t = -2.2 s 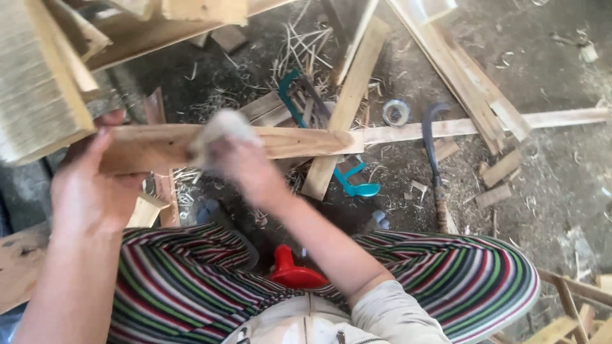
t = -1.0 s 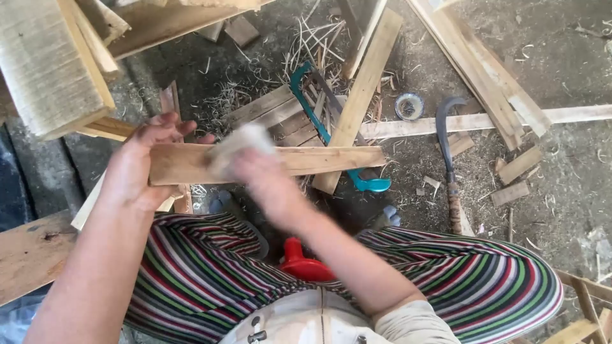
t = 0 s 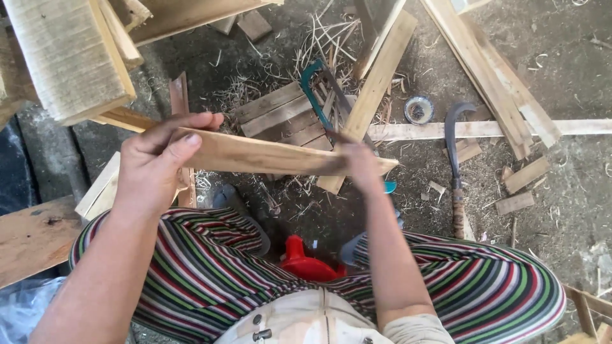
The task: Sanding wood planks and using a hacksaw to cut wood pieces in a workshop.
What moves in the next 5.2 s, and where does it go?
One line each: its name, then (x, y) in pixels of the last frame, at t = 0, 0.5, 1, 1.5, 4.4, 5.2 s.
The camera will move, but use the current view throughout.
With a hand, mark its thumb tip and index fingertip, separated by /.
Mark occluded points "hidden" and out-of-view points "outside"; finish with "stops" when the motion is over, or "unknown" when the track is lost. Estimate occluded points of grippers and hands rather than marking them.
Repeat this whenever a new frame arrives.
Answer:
brown-grained wooden plank with a pale end: (277, 157) (281, 151) (279, 145) (350, 112) (251, 143) (246, 148)
sandpaper sheet: (342, 153) (252, 143) (341, 136) (384, 116) (291, 152) (330, 145)
left hand: (198, 139)/(206, 118) (188, 115)/(197, 93) (183, 123)/(184, 95) (202, 114)/(264, 96) (203, 172)/(199, 147) (175, 150)/(189, 136)
right hand: (342, 150)/(334, 137) (265, 175)/(250, 150) (339, 151)/(332, 143) (373, 133)/(395, 108) (293, 169)/(284, 161) (332, 154)/(323, 147)

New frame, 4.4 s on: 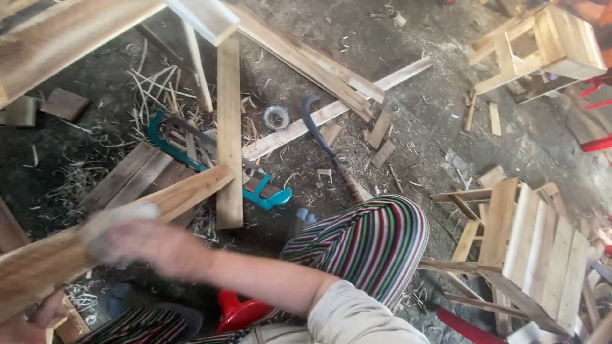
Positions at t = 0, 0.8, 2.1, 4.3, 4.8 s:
brown-grained wooden plank with a pale end: (110, 236) (73, 254) outside hidden outside
sandpaper sheet: (120, 232) (180, 198) (201, 199) (234, 207) (243, 216)
left hand: (60, 302)/(38, 278) outside outside unknown
right hand: (135, 246)/(114, 245) (186, 205)/(175, 203) (211, 205)/(201, 195) (236, 208)/(234, 201) (245, 214)/(242, 206)

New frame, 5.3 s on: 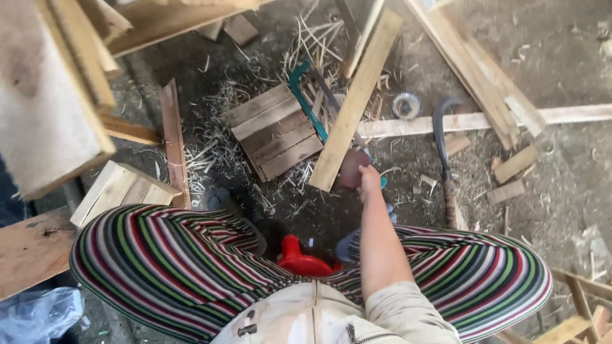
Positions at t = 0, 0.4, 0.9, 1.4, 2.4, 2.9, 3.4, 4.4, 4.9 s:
sandpaper sheet: (353, 169) (336, 180) (326, 165) (311, 168) (296, 138) (381, 123) (225, 143) (276, 130) (267, 125)
yellowish wooden plank: (356, 99) (356, 99) (350, 88) (367, 86) (335, 102) (302, 117) (265, 143) (251, 132) (243, 133)
left hand: (131, 266)/(116, 265) (272, 255)/(287, 228) (282, 200)/(281, 183) (285, 201)/(284, 182) (234, 108)/(268, 114) (242, 136)/(242, 118) (160, 125)/(165, 104) (150, 107)/(164, 91) (144, 122)/(154, 98)
right hand: (361, 167)/(363, 163) (339, 175)/(340, 178) (335, 162)/(338, 162) (318, 166)/(324, 165) (316, 152)/(317, 179) (385, 113)/(389, 117) (217, 180)/(221, 161) (295, 145)/(293, 130) (284, 145)/(275, 134)

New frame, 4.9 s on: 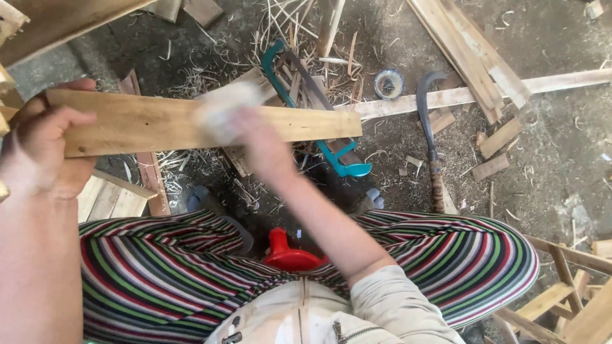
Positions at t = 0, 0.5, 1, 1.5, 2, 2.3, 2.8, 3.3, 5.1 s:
sandpaper sheet: (228, 113) (353, 111) (279, 109) (180, 117) (354, 137) (216, 129) (246, 108) (338, 130) (291, 172)
yellowish wooden plank: (206, 123) (216, 124) (217, 126) (230, 125) (218, 125) (234, 128) (230, 131) (205, 131) hidden
left hand: (81, 119)/(91, 90) (100, 125)/(97, 110) (66, 84)/(71, 67) (96, 73)/(128, 79) (128, 106)/(128, 79) (135, 112)/(136, 85) (144, 127)/(147, 92) (102, 114)/(96, 82) unknown
right hand: (249, 134)/(238, 121) (353, 123)/(349, 116) (293, 124)/(285, 119) (207, 145)/(188, 133) (350, 147)/(349, 136) (242, 148)/(223, 132) (279, 127)/(272, 111) (335, 148)/(330, 131) (326, 164)/(336, 153)

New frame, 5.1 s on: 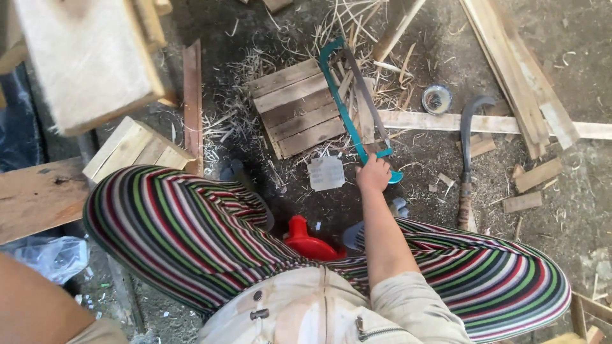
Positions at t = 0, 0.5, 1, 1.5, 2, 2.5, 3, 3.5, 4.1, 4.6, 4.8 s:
teal hacksaw: (356, 110) (355, 106) (294, 86) (280, 89) (276, 76) stops
curved billhook knife: (466, 164) (466, 164) (466, 164) (466, 164) (466, 164) (466, 164) (466, 164) (460, 172) (474, 141) (361, 118) (357, 111)
short pale wood piece: (364, 111) (364, 111) (364, 111) (364, 111) (365, 107) (355, 104) (339, 126) (327, 98) (322, 96) (313, 96) (312, 93)
right hand: (357, 169)/(370, 160) (360, 157)/(375, 145) (305, 132)/(303, 127) (292, 141)/(292, 135) (359, 138)/(375, 124) (367, 138)/(358, 131) (361, 158)/(348, 149) (454, 189)/(458, 191) (459, 170)/(464, 175) (370, 155)/(381, 153) (362, 148)/(377, 149)

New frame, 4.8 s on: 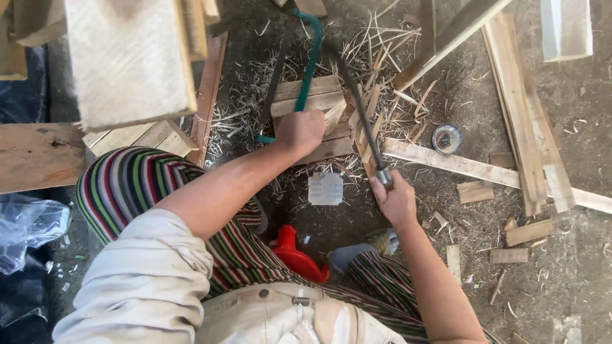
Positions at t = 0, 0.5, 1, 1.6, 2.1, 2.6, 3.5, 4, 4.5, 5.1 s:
curved billhook knife: (372, 141) (383, 141) (390, 147) (387, 146) (388, 148) (399, 147) (403, 138) (403, 149) (380, 153) (386, 147)
short pale wood piece: (333, 117) (349, 105) (360, 109) (356, 112) (359, 112) (367, 109) (371, 90) (372, 100) (352, 118) (363, 92)
left hand: (320, 123)/(313, 129) (304, 127)/(291, 126) (297, 133)/(284, 137) (301, 140)/(285, 142) (304, 141)/(287, 144) (300, 143)/(287, 147) (294, 152)/(289, 147) (299, 167)/(304, 160) (300, 169)/(297, 171) (295, 153)/(293, 164)
right hand: (368, 178)/(382, 182) (378, 180)/(392, 187) (382, 183)/(393, 188) (381, 178)/(395, 186) (384, 180)/(399, 190) (389, 181)/(400, 188) (389, 170)/(403, 181) (386, 179)/(399, 186) (380, 181)/(394, 187) (382, 179)/(395, 184)

